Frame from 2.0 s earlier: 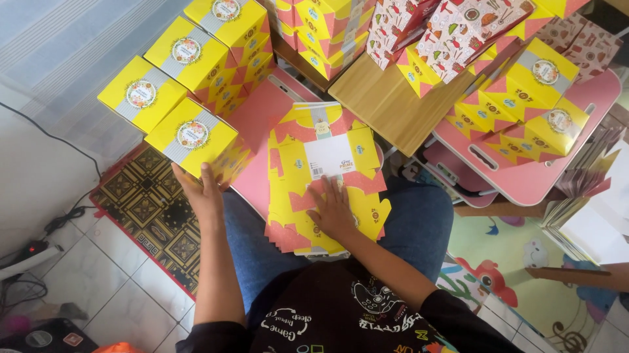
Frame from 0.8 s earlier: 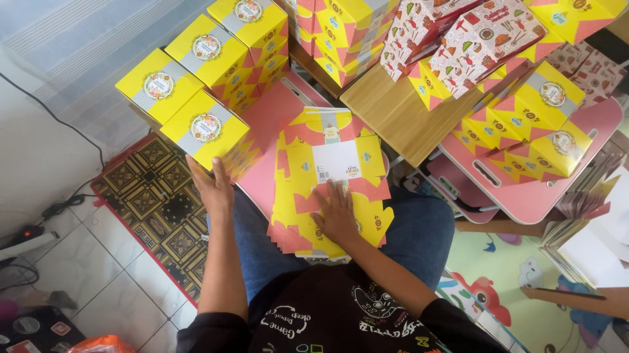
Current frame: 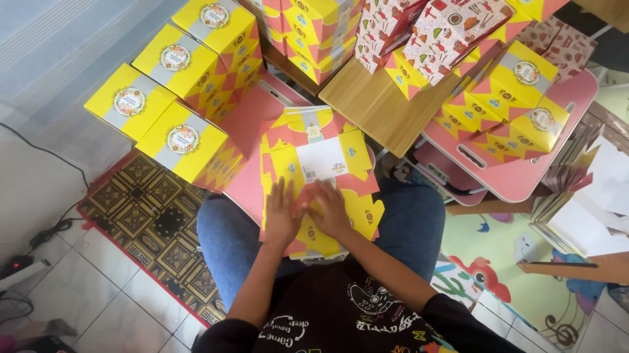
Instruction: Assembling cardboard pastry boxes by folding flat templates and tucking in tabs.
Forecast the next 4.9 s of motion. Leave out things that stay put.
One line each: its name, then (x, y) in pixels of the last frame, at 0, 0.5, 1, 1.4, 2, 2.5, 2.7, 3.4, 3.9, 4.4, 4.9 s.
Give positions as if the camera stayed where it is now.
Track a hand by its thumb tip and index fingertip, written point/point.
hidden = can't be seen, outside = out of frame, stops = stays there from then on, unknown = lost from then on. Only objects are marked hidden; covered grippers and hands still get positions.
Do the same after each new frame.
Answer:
left hand: (305, 204)/(291, 180) (316, 199)/(302, 177) (316, 199)/(302, 177) (310, 199)/(292, 175) (298, 189)/(277, 167) (286, 186)/(273, 168) (307, 199)/(299, 176) (312, 198)/(304, 177) (313, 190)/(303, 167) (313, 195)/(296, 178) (282, 185)/(295, 173)
right hand: (304, 206)/(306, 187) (347, 183)/(366, 169) (361, 185)/(368, 172) (371, 179)/(375, 181) (364, 183)/(369, 188) (361, 185)/(367, 183) (361, 188)/(360, 185) (358, 193)/(357, 185) (351, 192)/(362, 173) (349, 188)/(343, 179) (344, 215)/(316, 210)

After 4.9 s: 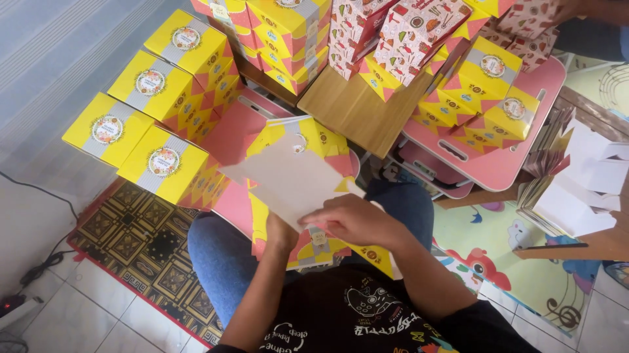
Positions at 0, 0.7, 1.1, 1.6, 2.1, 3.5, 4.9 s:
yellow and pink cardboard box template with white inside: (305, 191) (307, 203) stops
left hand: (267, 196)/(280, 184) (237, 212)/(249, 213) (281, 232)/(259, 215) (307, 222)/(303, 205) (303, 222)/(302, 204) (316, 225)/(301, 197) (309, 222)/(307, 190)
right hand: (328, 221)/(300, 219) (319, 244)/(310, 240) (321, 239)/(314, 232) (323, 242)/(316, 240) (329, 225)/(329, 223) (325, 227)/(324, 204) (334, 180)/(338, 157)

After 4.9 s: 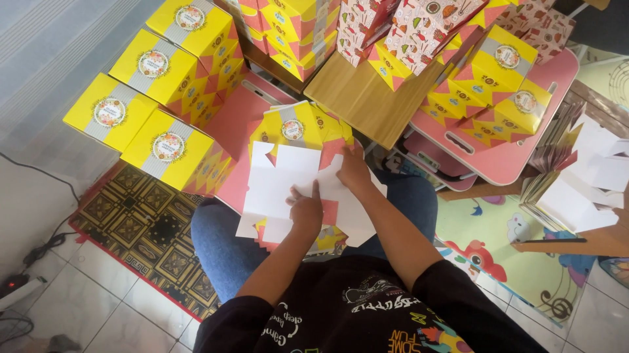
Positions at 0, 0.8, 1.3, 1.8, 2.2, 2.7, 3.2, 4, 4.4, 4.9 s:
left hand: (312, 212)/(311, 181) (311, 213)/(310, 181) (316, 217)/(305, 185) (323, 223)/(309, 188) (324, 228)/(310, 192) (322, 213)/(305, 185) stops
right hand: (338, 172)/(343, 148) (340, 175)/(342, 157) (344, 177)/(353, 154) (357, 176)/(359, 172) (353, 188)/(352, 179) (353, 164)/(349, 156) (341, 165)/(340, 154) (321, 204)/(320, 181) (336, 197)/(331, 187) (359, 169)/(363, 159)

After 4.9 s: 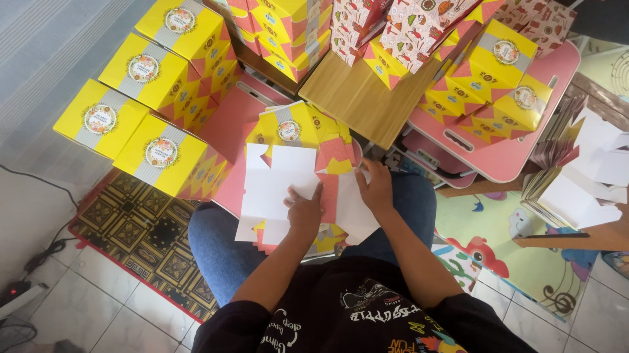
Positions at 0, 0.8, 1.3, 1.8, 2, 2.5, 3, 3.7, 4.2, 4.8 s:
yellow and pink cardboard box template with white inside: (307, 196) (308, 196) (308, 196) (308, 197) (307, 197) (307, 196) (308, 196) (307, 197) (306, 198) (303, 173)
left hand: (319, 210)/(317, 183) (319, 211)/(317, 184) (319, 210)/(317, 184) (317, 212)/(316, 184) (318, 212)/(316, 184) (319, 211)/(317, 184) (318, 210)/(317, 184) (319, 211)/(317, 185) (328, 214)/(333, 193) (314, 190)/(314, 171)
right hand: (357, 169)/(361, 159) (334, 198)/(340, 178) (338, 238)/(345, 189) (358, 258)/(338, 204) (359, 251)/(339, 206) (355, 210)/(351, 192) (346, 202)/(340, 186) (352, 185)/(378, 165) (355, 190)/(372, 171) (357, 192)/(363, 191)

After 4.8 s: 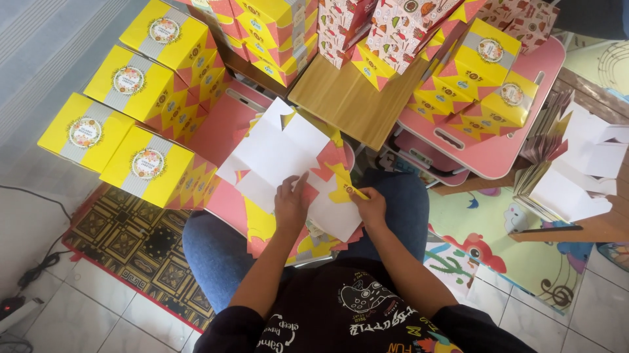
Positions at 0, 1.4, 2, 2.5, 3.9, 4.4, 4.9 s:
left hand: (307, 194)/(306, 174) (317, 251)/(312, 228) (307, 242)/(310, 231) (308, 241)/(312, 229) (257, 200)/(240, 184) (285, 197)/(274, 172) (296, 194)/(276, 172)
right hand: (350, 194)/(356, 193) (342, 234)/(326, 219) (335, 226)/(334, 213) (333, 224)/(334, 216) (323, 166)/(326, 159) (296, 177)/(302, 175) (294, 171)/(294, 166)

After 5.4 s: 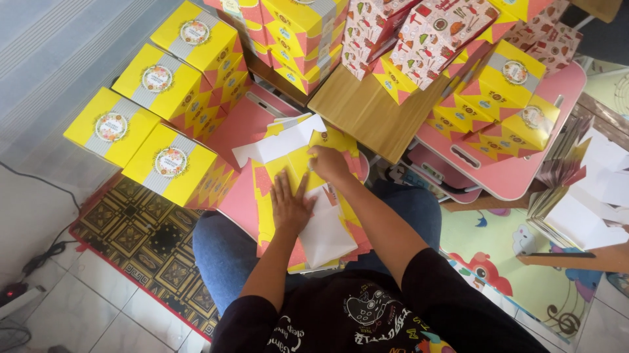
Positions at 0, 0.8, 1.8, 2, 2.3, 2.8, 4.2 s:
left hand: (316, 196)/(306, 173) (315, 197)/(306, 175) (318, 199)/(307, 178) (297, 191)/(298, 180) (288, 175)/(278, 170) (299, 174)/(263, 157) (301, 170)/(266, 156)
right hand: (313, 160)/(309, 154) (300, 152)/(306, 133) (303, 174)/(297, 143) stops

